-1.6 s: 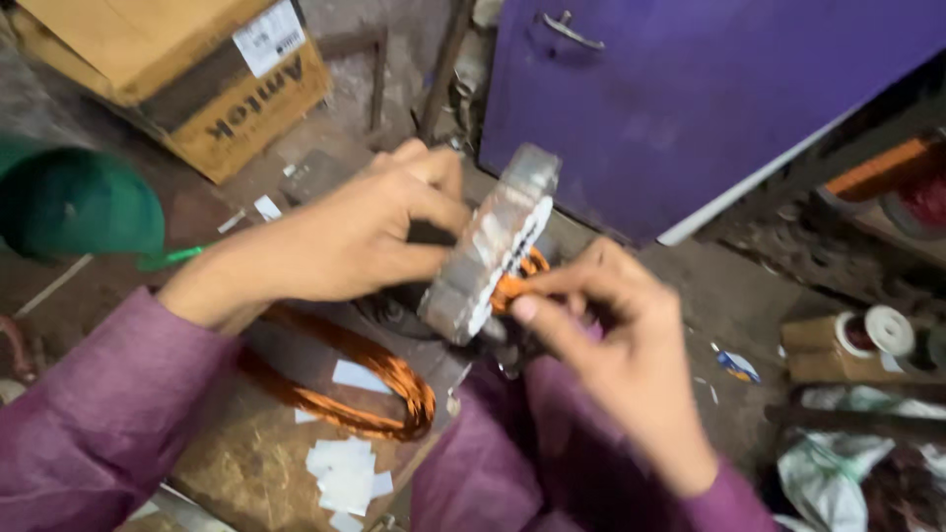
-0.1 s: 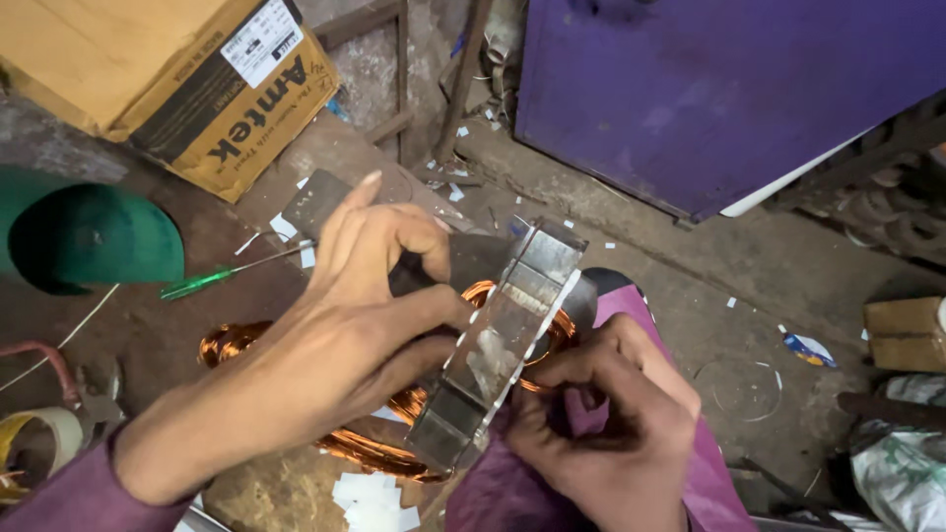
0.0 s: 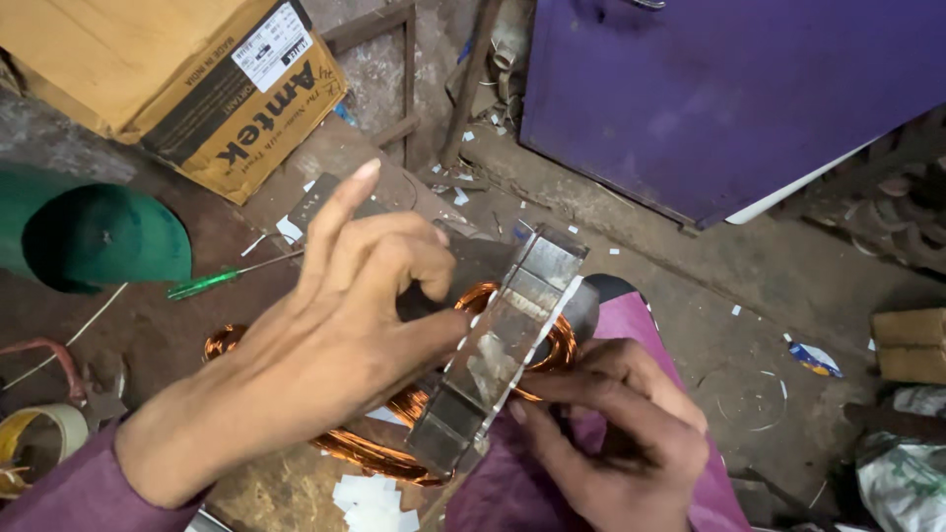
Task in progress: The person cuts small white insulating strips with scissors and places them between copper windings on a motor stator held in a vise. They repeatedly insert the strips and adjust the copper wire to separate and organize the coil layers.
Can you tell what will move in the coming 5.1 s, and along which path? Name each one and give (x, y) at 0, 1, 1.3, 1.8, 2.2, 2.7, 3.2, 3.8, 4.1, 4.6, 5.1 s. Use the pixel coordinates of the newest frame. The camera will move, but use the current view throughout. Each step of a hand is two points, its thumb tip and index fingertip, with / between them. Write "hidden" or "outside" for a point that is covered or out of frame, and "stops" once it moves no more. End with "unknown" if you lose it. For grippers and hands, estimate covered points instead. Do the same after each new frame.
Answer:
small white insulating strip: hidden hidden outside (548, 520) (548, 356) (534, 349) hidden hidden hidden hidden hidden
left hand: (442, 360)/(447, 334) (388, 418)/(374, 374) outside outside/(515, 520) (520, 430)/(463, 313) (496, 286)/(482, 247) (484, 309)/(484, 302) (358, 444)/(368, 432) (399, 468)/(407, 451) (434, 519)/(441, 501) (433, 520)/(443, 503)
right hand: (525, 403)/(538, 375) outside/(455, 520) (481, 519)/(471, 494) (564, 518)/(559, 494) (571, 366)/(576, 346) (541, 350)/(551, 302) (570, 372)/(570, 330) (854, 479)/(911, 434) (675, 475)/(703, 424) (440, 358)/(451, 313) (398, 336)/(410, 296)

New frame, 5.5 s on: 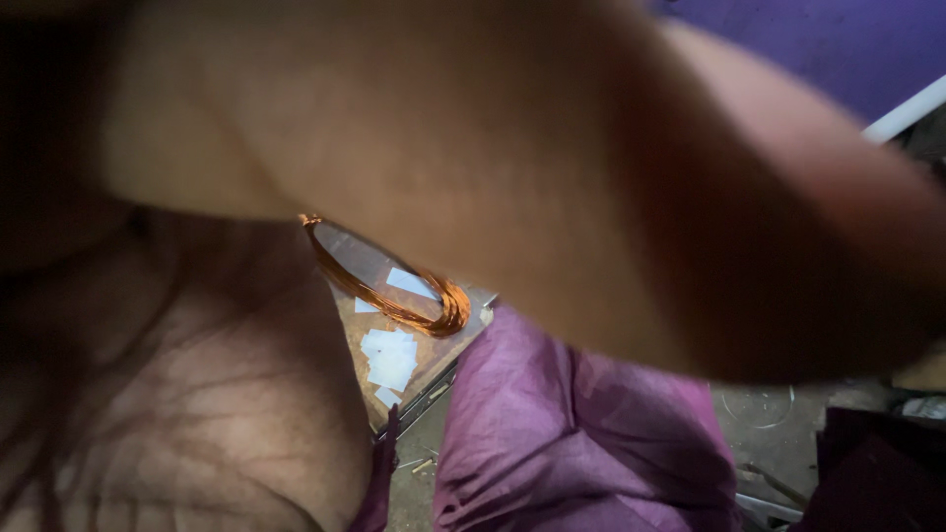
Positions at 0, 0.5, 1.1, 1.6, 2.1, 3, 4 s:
left hand: (434, 272)/(445, 273) (449, 218)/(465, 218) (449, 189)/(475, 197) (522, 213)/(560, 208) (556, 229)/(567, 216) (549, 230)/(569, 227) (557, 242)/(537, 211)
right hand: (442, 187)/(458, 153) (498, 252)/(524, 224) (558, 245)/(585, 223) (587, 165)/(592, 178) (584, 186)/(575, 222) (597, 210)/(599, 206) (576, 209)/(580, 189)

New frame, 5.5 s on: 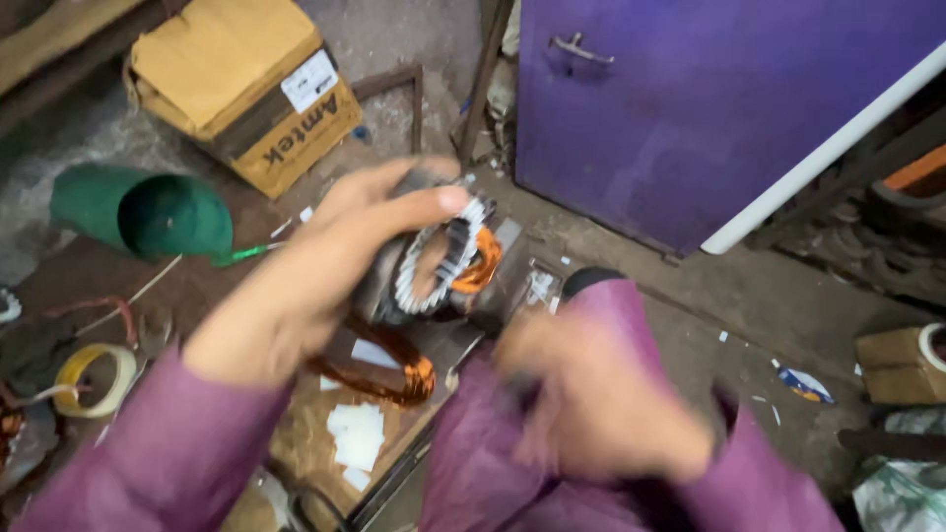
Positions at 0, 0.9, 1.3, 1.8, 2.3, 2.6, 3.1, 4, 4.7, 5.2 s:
steel motor stator with copper winding: (424, 251) (418, 202) (416, 217) (434, 209) (456, 198) (425, 221) (435, 248) (418, 217) stops
metal vise handle: hidden (527, 324) (539, 337) (513, 343) (513, 343) (513, 343) (520, 393) (452, 343) stops
long copper wire coil: (370, 362) (370, 362) (370, 362) (370, 362) (370, 362) (370, 362) (370, 362) (370, 362) (304, 322) (352, 346)
left hand: (459, 188)/(467, 164) (408, 210)/(393, 175) (411, 199)/(393, 160) (425, 186)/(423, 143) (454, 177)/(449, 142) (361, 161)/(401, 139) (390, 231)/(408, 201) (171, 334)/(203, 315) (274, 269)/(262, 257) (326, 418)/(371, 431)
right hand: (541, 377)/(523, 355) (490, 377)/(521, 315) (536, 337)/(546, 299) (520, 217)/(537, 184) (494, 172)/(503, 163) (582, 285)/(574, 276) (532, 367)/(514, 393) (498, 254)/(509, 226) (329, 364)/(335, 331) (489, 446)/(508, 440)

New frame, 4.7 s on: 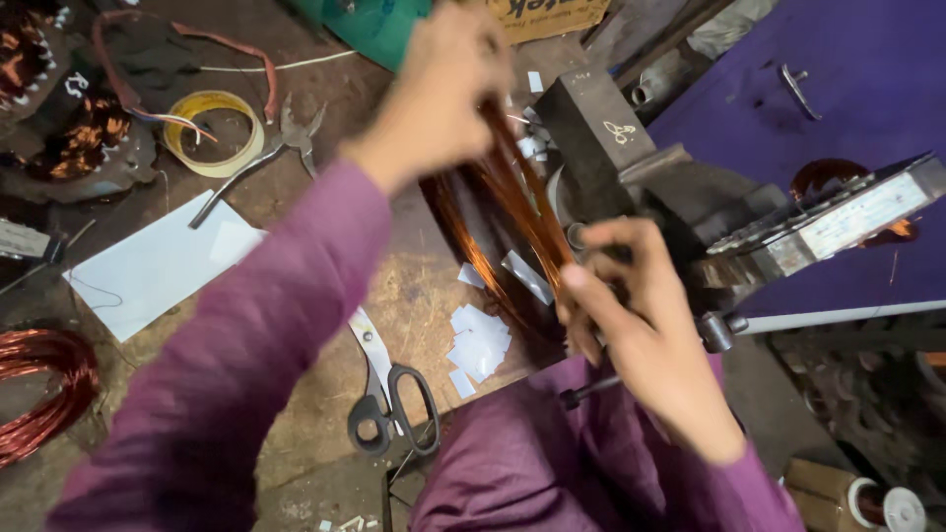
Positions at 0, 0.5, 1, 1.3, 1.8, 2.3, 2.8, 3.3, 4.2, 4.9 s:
long copper wire coil: (525, 207) (564, 261) (672, 417) (767, 377) (758, 282) (753, 278) (740, 277) (731, 269) (744, 291) (753, 285)
left hand: (502, 129)/(498, 108) (646, 345)/(633, 370) (671, 358)/(637, 415) (672, 254)/(666, 304) (733, 180)/(754, 155) (751, 164)/(773, 148) (700, 201)/(722, 184) (711, 203)/(727, 186) (764, 179)/(786, 164) (739, 172)/(749, 147)
right hand: (562, 270)/(576, 240) (650, 423)/(684, 429) (709, 433)/(752, 392) (784, 371)/(806, 353) (778, 253)/(807, 239) (788, 229)/(818, 221) (767, 260)/(782, 252) (754, 267)/(763, 273) (753, 272)/(766, 260) (757, 315)/(776, 286)

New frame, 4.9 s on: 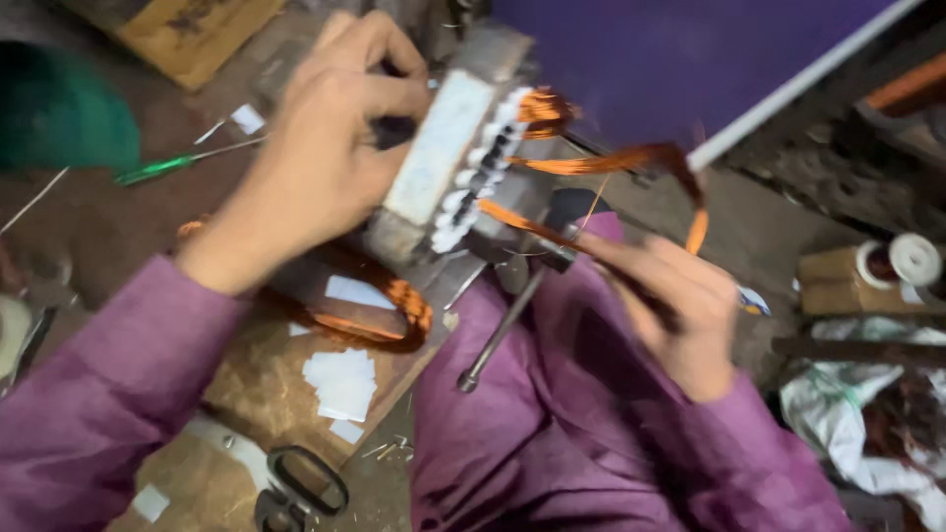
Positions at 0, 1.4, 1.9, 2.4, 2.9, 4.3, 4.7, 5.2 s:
long copper wire coil: (599, 199) (648, 178) (648, 178) (648, 178) (648, 178) (626, 237) (544, 219) (521, 204)
small white insulating strip: hidden (506, 378) (498, 189) hidden hidden hidden hidden hidden
small white insulating strip: hidden hidden hidden (346, 419) (475, 386) hidden hidden hidden
left hand: (447, 134)/(438, 102) (491, 378)/(475, 358) (480, 238)/(454, 145) (277, 415)/(275, 386) (465, 416)/(454, 382) (572, 352)/(613, 304) (405, 268)/(498, 270) (453, 137)/(449, 148)
right hand: (576, 258)/(574, 222) (511, 372)/(512, 351) (501, 211)/(521, 162) (388, 440)/(359, 429) (481, 396)/(474, 371) (702, 312)/(606, 273) (620, 225)/(603, 226) (546, 158)/(576, 170)

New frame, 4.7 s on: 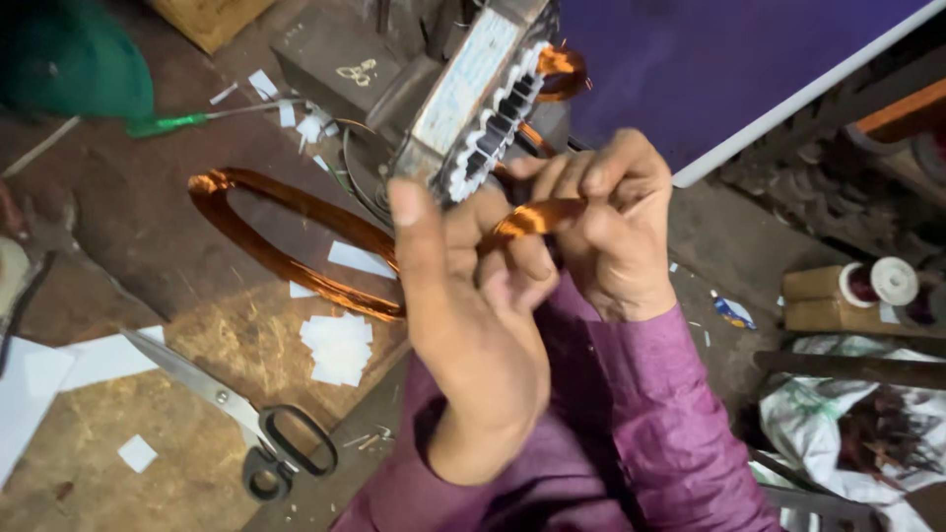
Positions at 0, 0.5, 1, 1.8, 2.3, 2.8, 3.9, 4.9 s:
long copper wire coil: (540, 210) (518, 194) (549, 187) (547, 197) (542, 204) (531, 161) (538, 193) (545, 183)
left hand: (397, 238)/(491, 250) (455, 116)/(450, 127) (480, 104)/(484, 72) (490, 66)/(501, 48) (493, 70)/(506, 25) (438, 127)/(466, 104) (433, 150)/(458, 106) (476, 93)/(476, 72)
right hand: (618, 212)/(600, 215) (548, 140)/(577, 154) (559, 126)/(563, 111) (580, 141)/(586, 142) (507, 190)/(582, 135) (548, 185)/(551, 155) (516, 210)/(524, 197) (509, 206)/(520, 182)

